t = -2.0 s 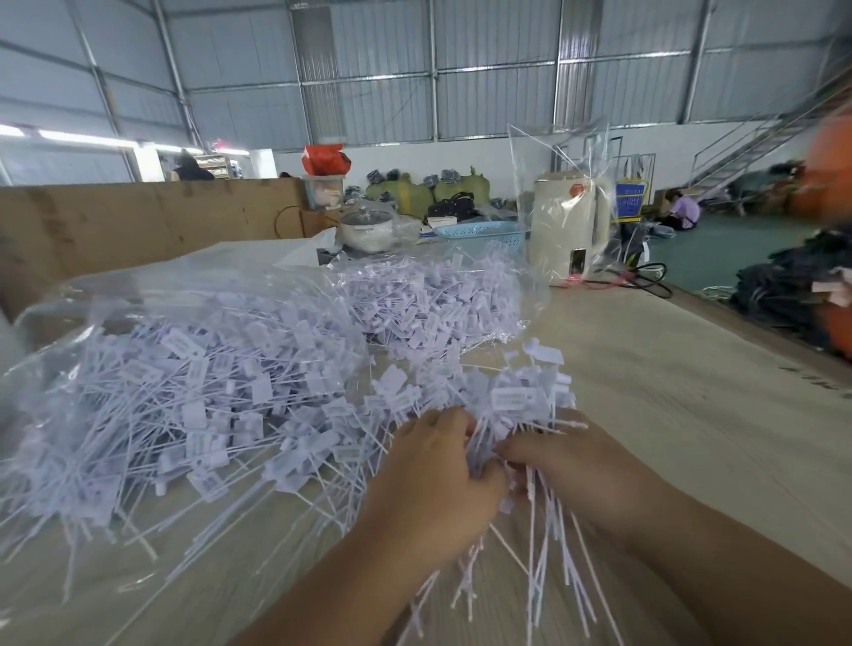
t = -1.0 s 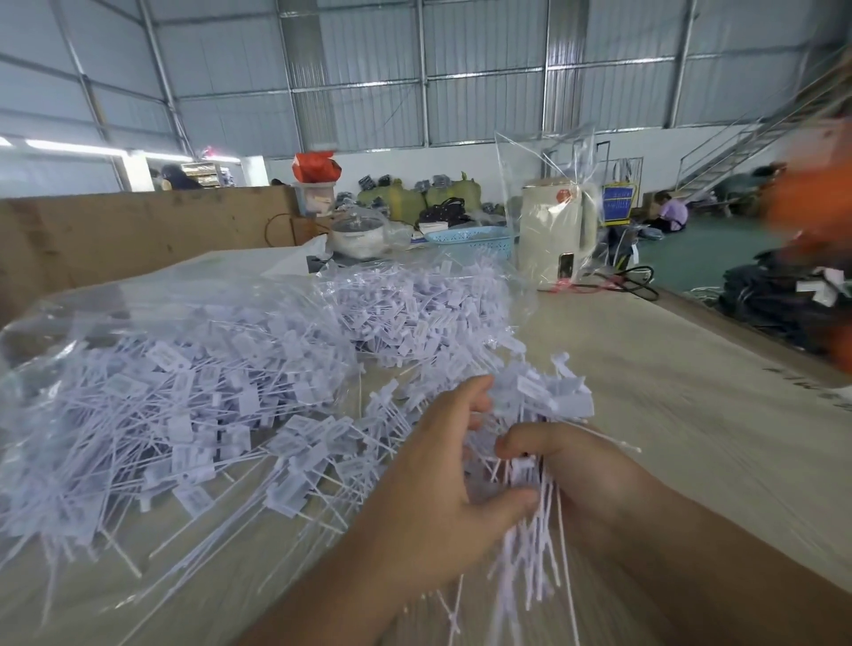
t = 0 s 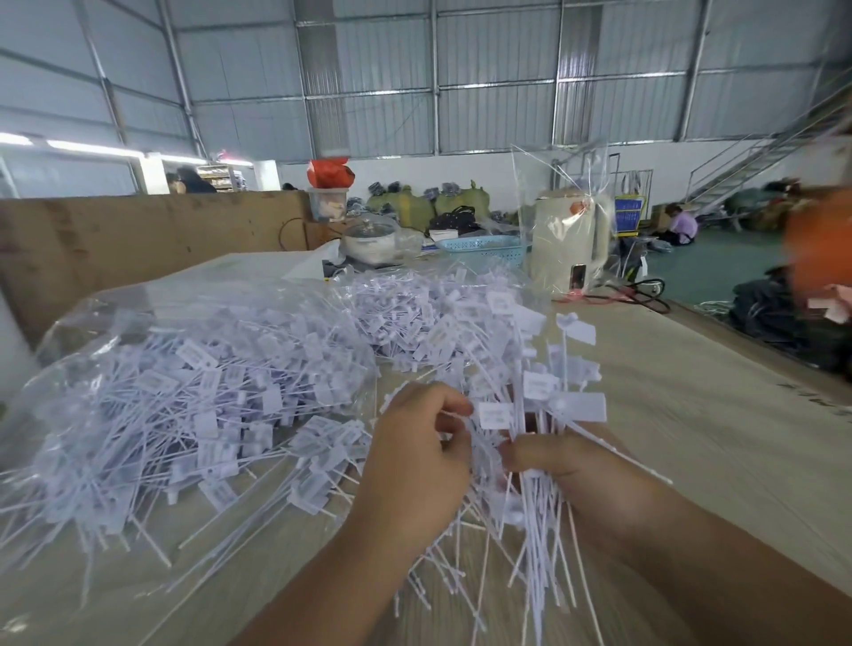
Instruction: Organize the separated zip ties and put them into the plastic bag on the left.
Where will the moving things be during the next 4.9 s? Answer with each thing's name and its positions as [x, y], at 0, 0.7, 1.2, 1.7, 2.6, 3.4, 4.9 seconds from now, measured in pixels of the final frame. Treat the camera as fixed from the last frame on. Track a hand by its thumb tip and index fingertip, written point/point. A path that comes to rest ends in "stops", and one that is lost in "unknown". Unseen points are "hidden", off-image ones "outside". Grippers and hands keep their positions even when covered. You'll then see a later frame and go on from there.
bundle of white zip ties: [530, 433] [535, 430] [516, 430] [513, 425] [526, 416] [500, 432] [511, 413]
left hand: [461, 428]/[477, 418] [473, 435]/[480, 430] [499, 383]/[482, 417] [461, 415]/[492, 419] [496, 409]/[496, 435] [453, 415]/[466, 430] [467, 426]/[495, 386]
right hand: [490, 457]/[460, 434] [503, 466]/[495, 452] [477, 465]/[457, 428] [470, 463]/[455, 455] [493, 450]/[479, 445] [466, 464]/[443, 443] [470, 428]/[457, 420]

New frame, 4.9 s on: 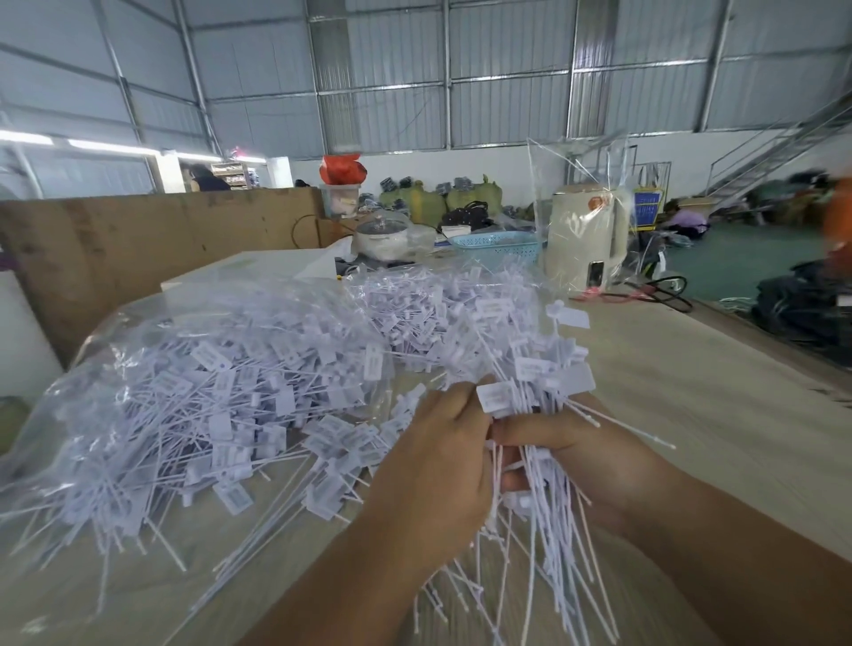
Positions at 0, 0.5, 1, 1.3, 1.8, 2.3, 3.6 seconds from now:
bundle of white zip ties: [530, 420] [489, 391] [465, 403] [447, 417] [439, 423] [443, 405] [335, 406]
clear plastic bag of zip ties: [205, 405] [205, 405] [205, 405] [205, 405] [205, 405] [205, 405] [184, 393]
left hand: [484, 432]/[513, 390] [529, 381]/[533, 404] [495, 403]/[495, 372] [475, 434]/[479, 387] [470, 438]/[468, 398] [464, 420]/[421, 351] [151, 393]/[118, 336]
right hand: [488, 435]/[474, 426] [463, 399]/[470, 404] [443, 456]/[440, 367] [453, 485]/[436, 375] [556, 318]/[549, 329] [461, 388]/[469, 407] [334, 434]/[312, 389]

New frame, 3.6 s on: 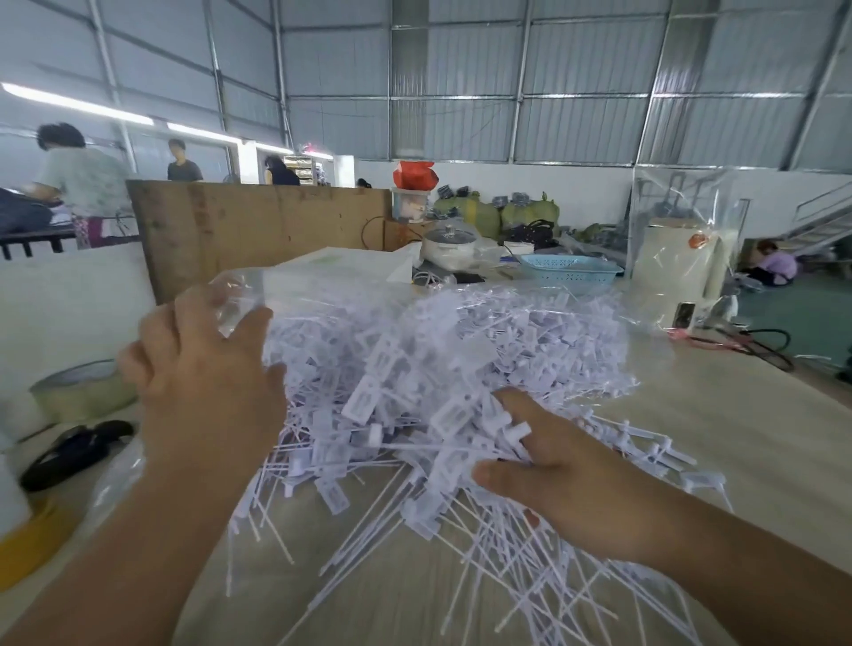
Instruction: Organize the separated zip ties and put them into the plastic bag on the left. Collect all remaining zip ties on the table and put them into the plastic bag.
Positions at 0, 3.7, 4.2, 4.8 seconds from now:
bundle of white zip ties: [473, 433] [375, 328] [374, 313] hidden
left hand: [272, 383]/[254, 324] [368, 430]/[351, 443] [319, 416]/[306, 422] [421, 434]/[401, 425]
right hand: [465, 460]/[455, 412] [360, 398]/[358, 399] [350, 363]/[346, 369] [471, 447]/[494, 457]

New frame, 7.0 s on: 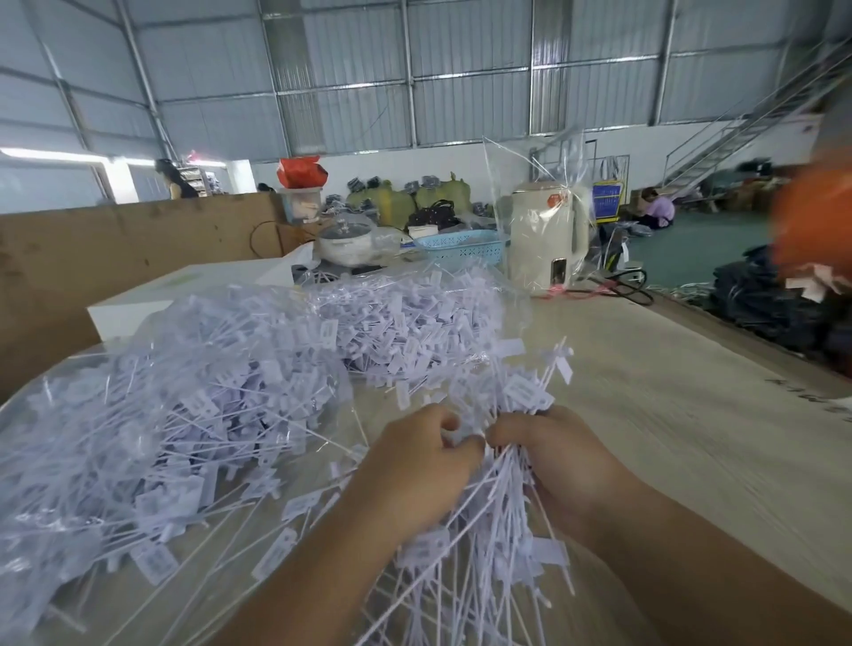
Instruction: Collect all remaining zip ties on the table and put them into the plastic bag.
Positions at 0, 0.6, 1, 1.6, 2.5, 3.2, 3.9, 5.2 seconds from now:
bundle of white zip ties: [495, 459] [473, 447] [440, 448] [429, 427] [457, 437] [445, 433] [533, 413] [523, 488]
left hand: [481, 430]/[471, 418] [506, 404]/[498, 412] [459, 404]/[453, 417] [466, 419]/[442, 392] [467, 449]/[460, 436] [468, 444]/[470, 433] [506, 477]/[510, 387] [430, 473]/[423, 430]
right hand: [487, 454]/[469, 441] [464, 442]/[457, 453] [463, 475]/[474, 400] [485, 512]/[491, 476] [489, 426]/[511, 373] [427, 460]/[420, 443] [496, 395]/[496, 385] [488, 490]/[506, 479]

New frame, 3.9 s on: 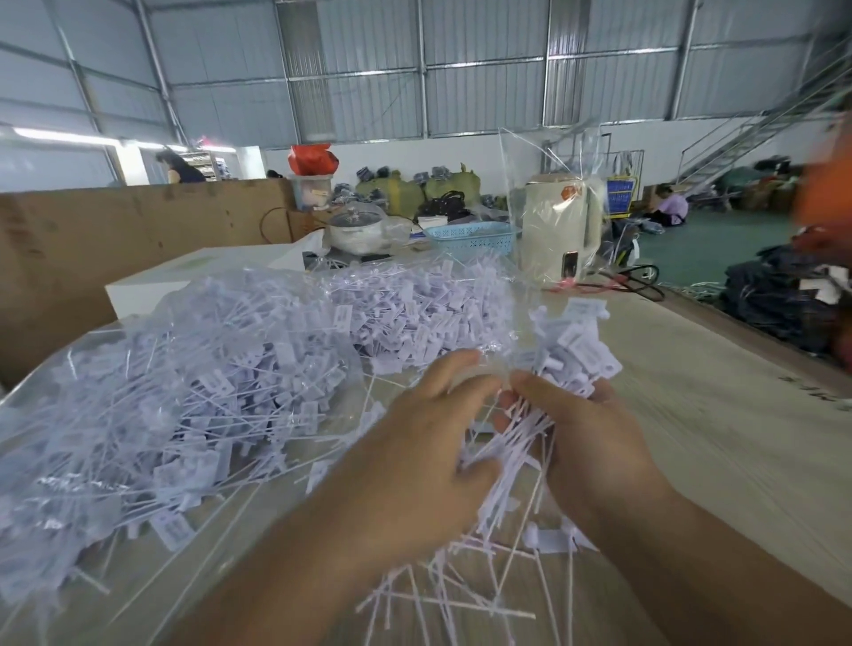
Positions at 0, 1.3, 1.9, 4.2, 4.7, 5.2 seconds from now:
bundle of white zip ties: [546, 400] [532, 473] [486, 478] [533, 380] [518, 372] [504, 349]
left hand: [518, 459]/[526, 371] [440, 455]/[434, 414] [534, 473]/[474, 479] [577, 450]/[523, 322] [549, 421]/[492, 305] [423, 368]/[415, 355]
right hand: [509, 380]/[510, 371] [497, 473]/[515, 465] [504, 448]/[508, 437] [476, 423]/[458, 361] [463, 431]/[445, 371] [461, 399]/[446, 365]

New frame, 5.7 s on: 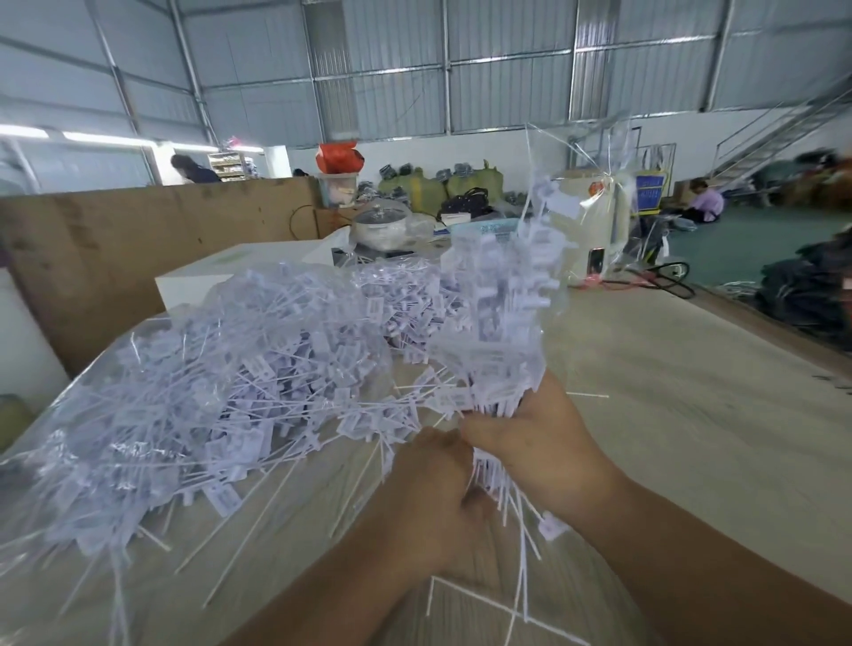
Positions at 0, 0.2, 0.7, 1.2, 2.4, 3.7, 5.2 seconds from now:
bundle of white zip ties: [499, 360] [496, 357] [499, 345] [502, 342] [459, 356] [483, 371] [385, 356]
left hand: [478, 485]/[486, 439] [488, 486]/[492, 427] [527, 497]/[521, 429] [524, 465]/[529, 473] [474, 437]/[507, 396] [472, 423]/[468, 417] [417, 380]/[404, 394]
right hand: [459, 425]/[452, 358] [462, 423]/[453, 356] [475, 406]/[452, 344] [471, 394]/[449, 341] [446, 401]/[452, 402] [497, 401]/[484, 396] [481, 437]/[470, 437]

